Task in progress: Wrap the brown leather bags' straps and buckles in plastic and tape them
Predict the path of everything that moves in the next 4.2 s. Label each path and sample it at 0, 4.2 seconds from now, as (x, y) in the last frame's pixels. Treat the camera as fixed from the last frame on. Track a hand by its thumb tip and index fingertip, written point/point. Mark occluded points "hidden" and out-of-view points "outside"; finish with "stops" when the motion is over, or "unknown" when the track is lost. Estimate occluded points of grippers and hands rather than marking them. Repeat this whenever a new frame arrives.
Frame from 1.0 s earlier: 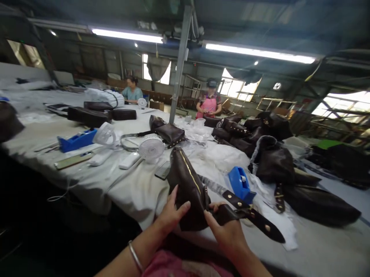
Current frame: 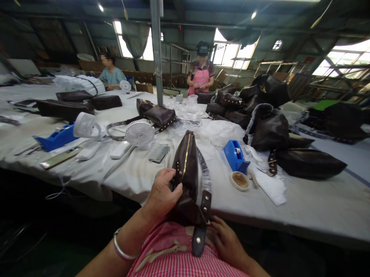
brown leather bag with gold zipper and studded strap: (186, 173) (204, 154)
left hand: (180, 184)/(182, 177) (206, 171)/(205, 183)

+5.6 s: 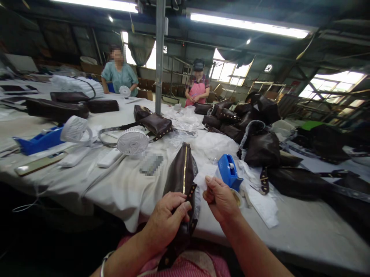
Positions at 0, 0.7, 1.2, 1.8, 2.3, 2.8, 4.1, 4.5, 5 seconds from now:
small clear plastic sleeve: (204, 176) (206, 175) (206, 179) (199, 182) (191, 198) (184, 197) (180, 214) (181, 209) (183, 211)
left hand: (189, 204)/(188, 223) (190, 206)/(189, 225) (190, 210)/(190, 222) (187, 209)/(187, 219) (180, 221)/(183, 201) (179, 212)/(181, 214) (187, 210)/(174, 211) (189, 216)/(178, 220) (183, 213)/(178, 221)
right hand: (207, 178)/(212, 189) (202, 185)/(206, 196) (206, 184)/(208, 192) (200, 191)/(203, 200) (192, 210)/(190, 214) (183, 220)/(180, 215) (178, 224)/(182, 222) (188, 213)/(187, 223) (189, 212)/(184, 216)

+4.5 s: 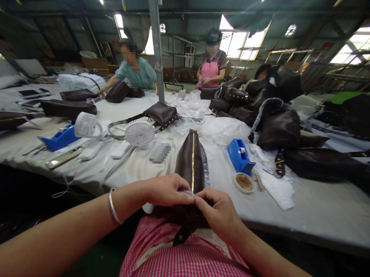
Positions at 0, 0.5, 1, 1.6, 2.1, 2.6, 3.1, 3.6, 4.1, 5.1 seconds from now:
brown leather bag with gold zipper and studded strap: (191, 165) (192, 165) (194, 165) (199, 171) (200, 171) (201, 172) (196, 168) (197, 168) (200, 168) (200, 164)
small clear plastic sleeve: (188, 194) (190, 195) (192, 196) (196, 196) (197, 198) (199, 199) (202, 197) (202, 197) (202, 199) (199, 189)

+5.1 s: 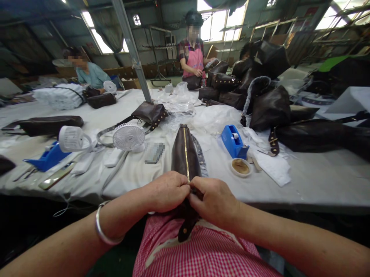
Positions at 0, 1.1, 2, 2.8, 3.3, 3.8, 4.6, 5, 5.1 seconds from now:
brown leather bag with gold zipper and studded strap: (186, 160) (185, 157) (183, 159) (183, 164) (181, 164) (177, 166) (184, 171) (182, 173) (183, 177)
small clear plastic sleeve: (189, 185) hidden hidden (185, 194) (181, 193) (176, 191) (182, 176) (172, 176) (172, 180)
left hand: (189, 189)/(184, 200) (187, 212)/(187, 212) (183, 205)/(184, 205) (185, 192)/(183, 207) (181, 192)/(177, 204) (181, 192)/(177, 201) (191, 235)/(195, 217) unknown
right hand: (192, 194)/(194, 196) (191, 191)/(180, 203) (188, 197)/(188, 200) (194, 200)/(190, 204) (185, 196)/(184, 197) (187, 194)/(188, 203) (197, 201)/(198, 202) (204, 200)/(198, 201) (210, 195)/(209, 187)

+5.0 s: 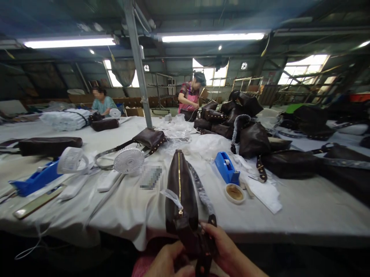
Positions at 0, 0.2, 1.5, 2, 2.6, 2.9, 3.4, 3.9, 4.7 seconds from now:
brown leather bag with gold zipper and studded strap: (181, 195) (183, 198) (178, 187) (179, 181) (178, 179) (176, 182) (173, 185) (172, 189) (176, 195)
small clear plastic sleeve: (172, 199) (173, 201) hidden hidden hidden hidden hidden hidden (165, 214)
right hand: (203, 223)/(197, 226) (208, 216)/(206, 210) (202, 192)/(204, 176) (209, 166)/(209, 181) (199, 206)/(186, 187) (195, 195)/(181, 195) (186, 207)/(186, 217) (192, 187)/(183, 180) (224, 160)/(219, 154)

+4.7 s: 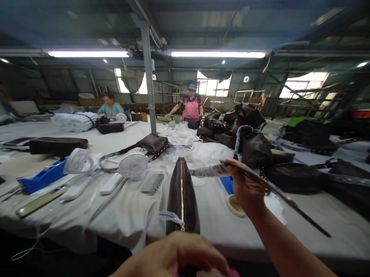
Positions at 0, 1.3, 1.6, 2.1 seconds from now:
brown leather bag with gold zipper and studded strap: (183, 200) (182, 193) (182, 192) (174, 194)
small clear plastic sleeve: (172, 218) hidden hidden (159, 216)
right hand: (229, 169)/(225, 163) (204, 163)/(204, 158) (195, 152)/(193, 146) (197, 193)/(198, 180)

